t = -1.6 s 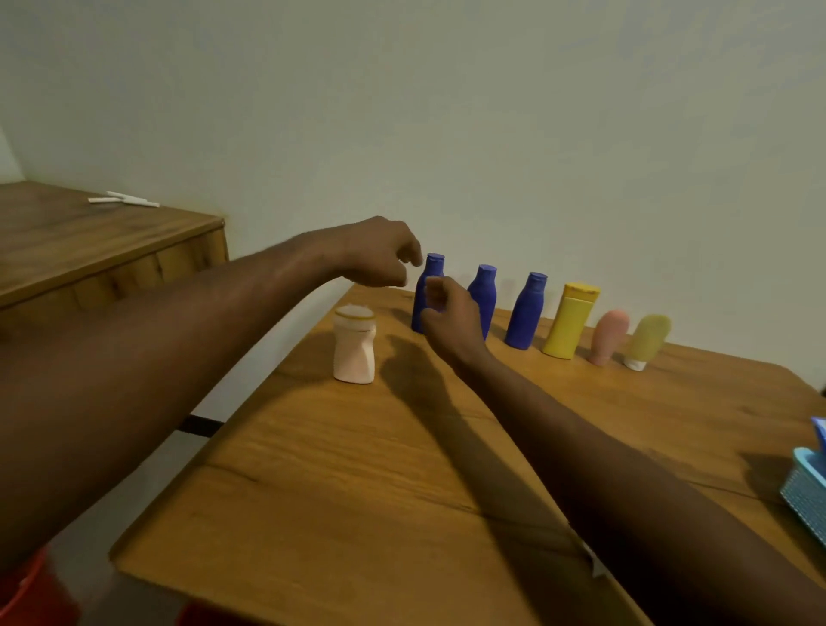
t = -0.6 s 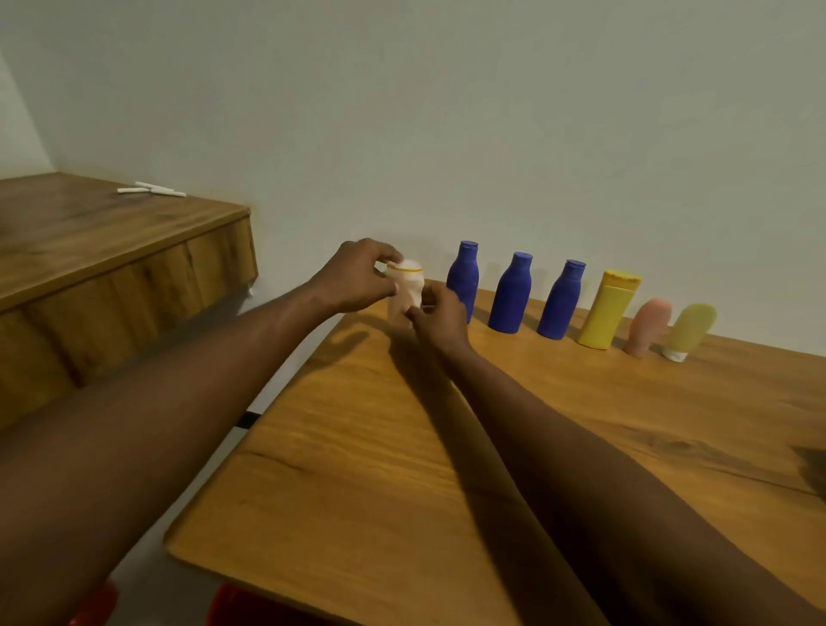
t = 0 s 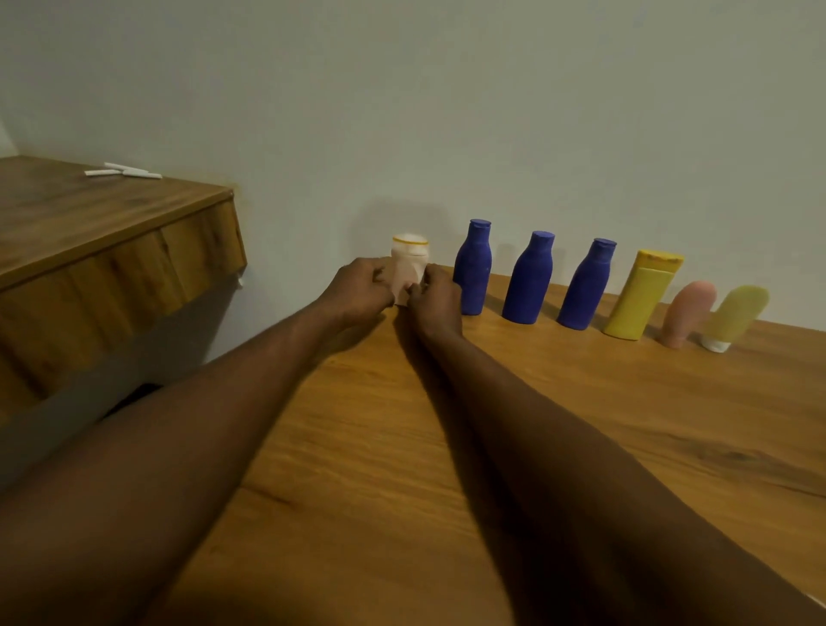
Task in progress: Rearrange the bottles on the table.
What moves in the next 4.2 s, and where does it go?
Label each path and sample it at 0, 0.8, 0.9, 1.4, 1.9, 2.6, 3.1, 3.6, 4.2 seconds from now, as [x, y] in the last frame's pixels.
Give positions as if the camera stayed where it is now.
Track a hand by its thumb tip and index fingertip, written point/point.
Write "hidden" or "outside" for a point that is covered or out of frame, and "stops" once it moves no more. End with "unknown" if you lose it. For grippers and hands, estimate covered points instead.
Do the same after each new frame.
left hand: [395, 293]/[398, 272] [405, 314]/[407, 294] [408, 313]/[407, 296] [404, 324]/[401, 296] [445, 332]/[452, 310] [454, 331]/[457, 291] [507, 341]/[512, 300] [509, 338]/[513, 301] [560, 353]/[568, 315]
right hand: [413, 283]/[419, 271] [407, 313]/[417, 293] [406, 312]/[417, 293] [416, 320]/[426, 295] [454, 326]/[468, 301] [480, 317]/[497, 293] [517, 325]/[525, 306] [516, 321]/[522, 307] [567, 333]/[573, 321]

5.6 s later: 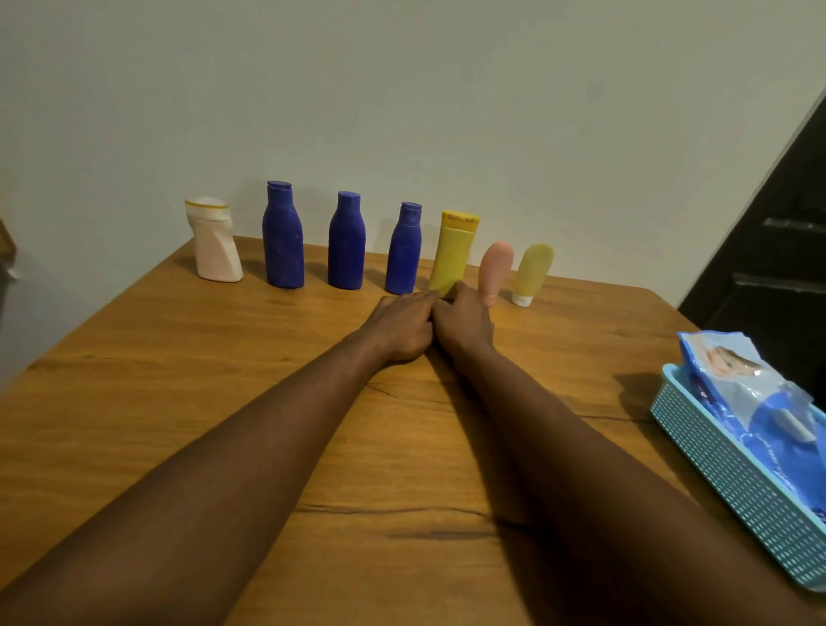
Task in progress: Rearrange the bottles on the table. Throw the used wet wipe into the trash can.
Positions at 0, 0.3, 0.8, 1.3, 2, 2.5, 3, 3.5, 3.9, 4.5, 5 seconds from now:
crumpled white wet wipe: [618, 506] [618, 506] [618, 506] [618, 506] [618, 506] [618, 506] [618, 506] [618, 506] [618, 506] [599, 459] [533, 386]
left hand: [431, 319]/[443, 300] [434, 323]/[446, 294] [474, 330]/[486, 293] [479, 323]/[487, 288] [482, 320]/[485, 286] [506, 327]/[515, 302] [513, 325]/[526, 309] [518, 332]/[522, 300] [567, 392]/[570, 358] [688, 601]/[651, 510] [613, 471]/[616, 437]
right hand: [433, 295]/[438, 298] [440, 301]/[448, 298] [484, 309]/[488, 306] [483, 303]/[480, 305] [486, 302]/[479, 307] [527, 302]/[538, 298] [516, 297]/[527, 295] [543, 311]/[544, 307] [603, 358]/[578, 356] [671, 536]/[656, 499] [606, 453]/[603, 439]

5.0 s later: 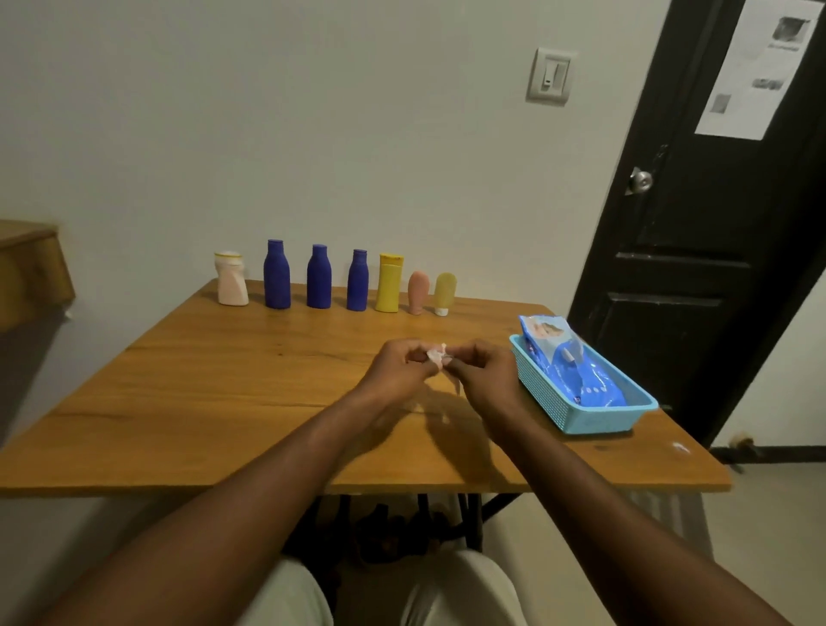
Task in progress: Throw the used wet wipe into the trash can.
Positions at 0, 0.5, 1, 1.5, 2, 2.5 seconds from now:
crumpled white wet wipe: [439, 356] [307, 291] [249, 267] [217, 254] [2, 338] [29, 506]
left hand: [442, 361]/[447, 348] [302, 284]/[304, 278] [243, 254]/[245, 251] [203, 224]/[204, 223] outside outside
right hand: [445, 358]/[444, 352] [306, 284]/[310, 280] [251, 250]/[251, 257] [218, 235]/[205, 227] outside [14, 472]/[9, 481]

